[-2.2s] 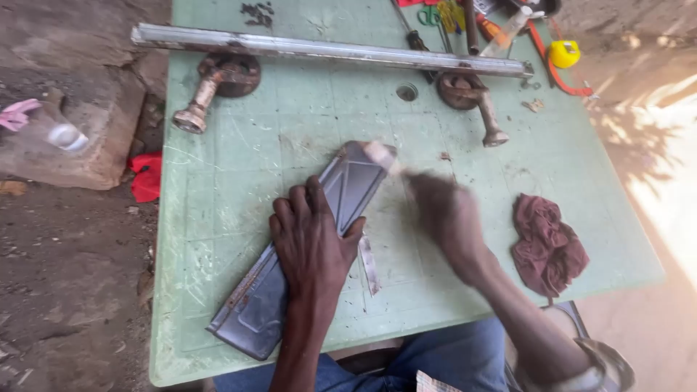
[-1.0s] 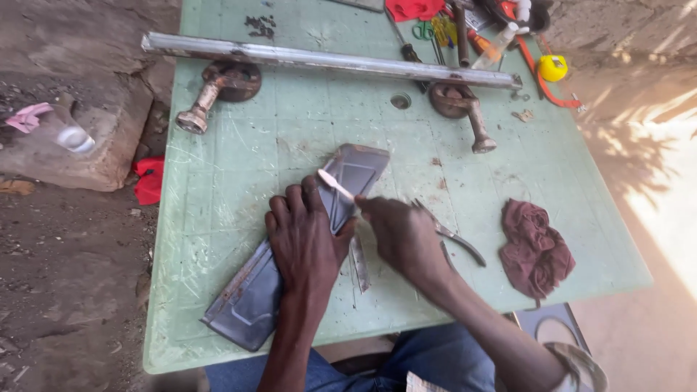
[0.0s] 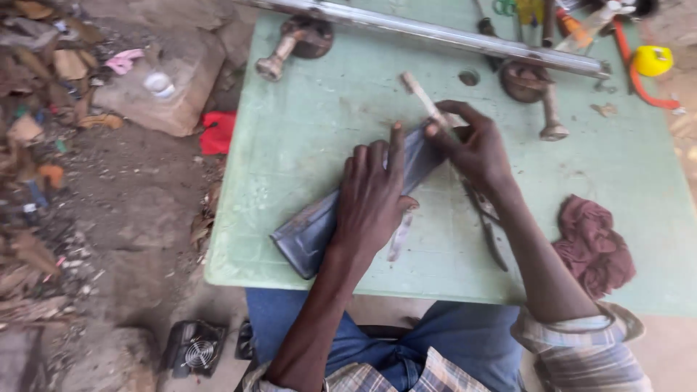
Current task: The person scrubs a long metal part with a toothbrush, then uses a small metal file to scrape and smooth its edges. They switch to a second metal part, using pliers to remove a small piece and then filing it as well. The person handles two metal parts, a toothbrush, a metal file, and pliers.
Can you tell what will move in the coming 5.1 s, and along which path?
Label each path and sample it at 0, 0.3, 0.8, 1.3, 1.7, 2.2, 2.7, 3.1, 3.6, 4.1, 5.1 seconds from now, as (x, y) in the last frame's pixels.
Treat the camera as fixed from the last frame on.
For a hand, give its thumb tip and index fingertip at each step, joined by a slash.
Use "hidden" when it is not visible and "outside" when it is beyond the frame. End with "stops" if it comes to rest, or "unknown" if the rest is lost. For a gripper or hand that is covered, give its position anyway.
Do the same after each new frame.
long gray metal panel: (365, 196) (369, 191) (362, 177) (365, 171) (367, 177) (355, 170) (366, 165) (364, 161) (359, 161) (350, 172) (318, 206)
white and green toothbrush: (436, 114) (447, 105) (429, 186) (379, 230) (371, 224) (479, 175) (496, 175) stops
small flat metal file blade: (400, 236) (400, 236) (400, 236) (400, 236) (400, 236) (400, 236) (400, 236) (398, 263) (405, 277) (367, 167) (318, 190)
left hand: (413, 212)/(398, 128) (288, 219)/(269, 202) (284, 197)/(287, 214) (264, 217)/(291, 216) (235, 232)/(285, 206) (231, 220)/(274, 206) (256, 210)/(289, 211) (254, 208)/(292, 212) (250, 206)/(288, 208) (252, 203)/(300, 204) (252, 204)/(296, 214)
right hand: (430, 129)/(435, 107) (434, 122)/(442, 117) (455, 195)/(453, 196) (398, 248)/(389, 258) (388, 236)/(396, 261) (494, 203)/(482, 171) (443, 219)/(444, 200) (399, 246)/(395, 239) (413, 263)/(412, 262) (346, 160)/(354, 153) (306, 179)/(317, 184)

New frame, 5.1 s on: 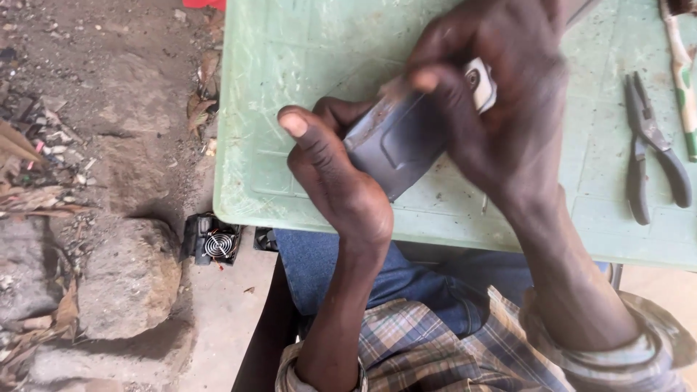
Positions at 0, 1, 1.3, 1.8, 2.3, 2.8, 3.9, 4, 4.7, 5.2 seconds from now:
long gray metal panel: (419, 131) (383, 157) (389, 151) (395, 150) (498, 86) (472, 107) (483, 91) (451, 144) (495, 85) (489, 89)
small flat metal file blade: (397, 87) (354, 139) (374, 132) (396, 119) (602, 149) (544, 194) (558, 144) (597, 109) (506, 160) (503, 153)
left hand: (292, 124)/(366, 139) (290, 131)/(383, 130) (292, 132)/(383, 126) (284, 153)/(379, 133) (298, 137)/(388, 124) (316, 145)/(405, 123) (340, 136)/(409, 141) (341, 140)/(400, 152) (335, 130)/(401, 144) (337, 130)/(389, 149)
right hand: (416, 75)/(416, 80) (376, 119)/(381, 118) (402, 115)/(393, 107) (408, 76)/(395, 105) (522, 144)/(450, 136) (486, 135)/(461, 117) (451, 138)/(430, 115) (488, 106)/(457, 89) (400, 175)/(419, 146) (411, 168)/(418, 150)

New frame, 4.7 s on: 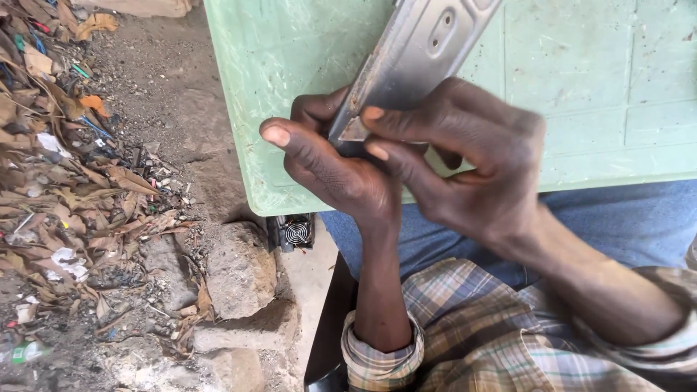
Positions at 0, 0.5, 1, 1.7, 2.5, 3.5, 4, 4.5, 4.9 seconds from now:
long gray metal panel: (425, 38) (416, 45) (416, 48) (414, 47) (425, 39) (415, 44) (420, 44) (404, 45) (413, 48)
small flat metal file blade: (372, 133) (368, 129) (378, 119) (375, 114) (401, 111) (408, 97) (413, 96) (422, 85) (404, 108)
left hand: (274, 134)/(362, 121) (275, 134)/(350, 129) (271, 137)/(357, 131) (276, 137)/(357, 127) (275, 134)/(357, 126) (273, 126)/(357, 130) (274, 128)/(366, 128) (274, 131)/(355, 134) (272, 131)/(354, 134)
right hand: (367, 150)/(377, 119) (372, 142)/(379, 122) (375, 132)/(382, 109) (377, 131)/(385, 107) (379, 117)/(391, 98) (392, 98)/(400, 76) (394, 103)/(401, 79) (398, 99)/(407, 75) (384, 120)/(387, 99)

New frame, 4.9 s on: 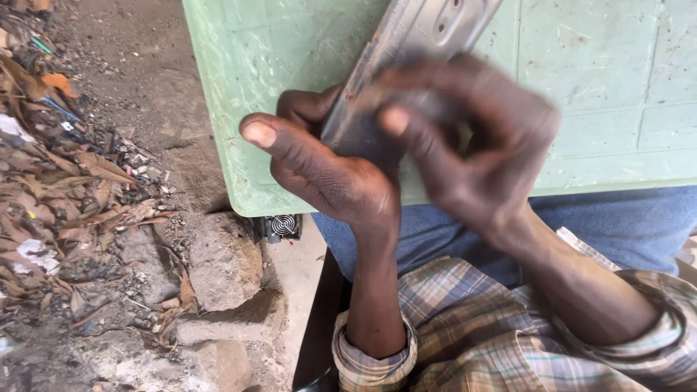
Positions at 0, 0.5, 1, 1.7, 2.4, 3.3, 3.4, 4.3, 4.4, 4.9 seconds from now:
long gray metal panel: (425, 33) outside outside outside outside outside outside (492, 10) (489, 15) (482, 23)
small flat metal file blade: (408, 103) outside (551, 61) (506, 197) (498, 176) (504, 73) (565, 73) outside outside outside
left hand: (253, 129)/(350, 132) (253, 156)/(323, 148) unknown
right hand: (386, 118)/(389, 93) outside outside (495, 208)/(506, 189) (485, 164)/(500, 203) (529, 92)/(515, 70) (548, 76)/(539, 44) outside outside outside

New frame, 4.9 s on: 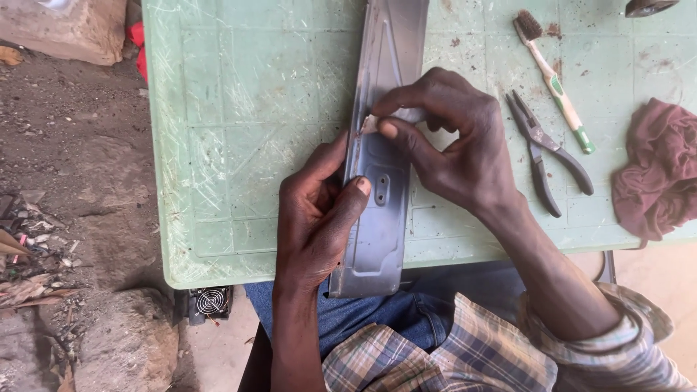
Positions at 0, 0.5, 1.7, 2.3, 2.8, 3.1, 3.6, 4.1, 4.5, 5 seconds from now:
long gray metal panel: (379, 149) (380, 153) (381, 141) (381, 154) (383, 160) (382, 156) (382, 162) (384, 143) (389, 140) (393, 143)
small flat metal file blade: (390, 120) (382, 136) (374, 91) (357, 131) (353, 151) (351, 140) (353, 157) outside (396, 46) (394, 24)
left hand: (370, 178)/(368, 120) (370, 179)/(368, 124) (367, 180)/(365, 125) (368, 184)/(366, 125) (367, 184)/(370, 130) (365, 185)/(371, 146) (369, 188)/(375, 144) (366, 184)/(365, 130) (388, 154)/(374, 100) (390, 151)/(378, 87)
right hand: (377, 120)/(377, 109) (374, 138)/(371, 133) (371, 109)/(369, 106) (352, 108)/(359, 125) (357, 126)/(354, 136) (348, 126)/(353, 134) (356, 127)/(359, 135) outside/(477, 9) (394, 37)/(395, 24) (394, 14)/(396, 6)

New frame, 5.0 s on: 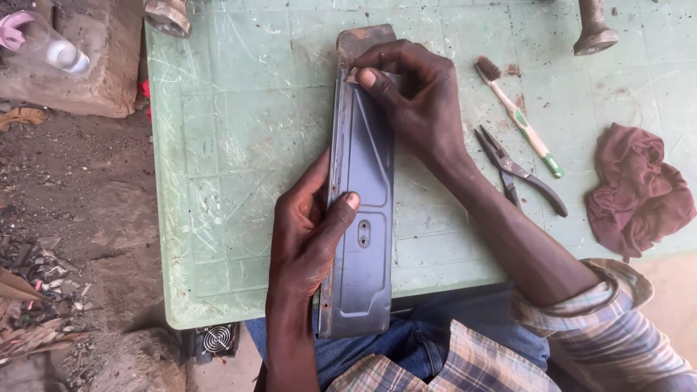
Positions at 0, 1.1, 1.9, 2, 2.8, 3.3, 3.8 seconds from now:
long gray metal panel: (363, 183) (361, 184) (349, 181) (348, 183) (343, 170) (347, 176) (357, 174)
white and green toothbrush: (519, 118) (519, 118) (389, 240) (375, 263) (379, 223) (514, 115) (605, 114)
small flat metal file blade: (364, 75) (407, 130) (418, 134) stops
left hand: (358, 191)/(347, 134) (354, 195)/(347, 141) (346, 237)/(328, 142) (343, 236)/(328, 140) (338, 230)/(322, 137) (342, 229)/(326, 136) (348, 227)/(331, 134)
right hand: (356, 73)/(359, 66) (427, 125)/(418, 108) (412, 259)/(415, 278) (386, 278)/(389, 287) (393, 233)/(388, 239) (527, 127)/(521, 132) (693, 105)/outside

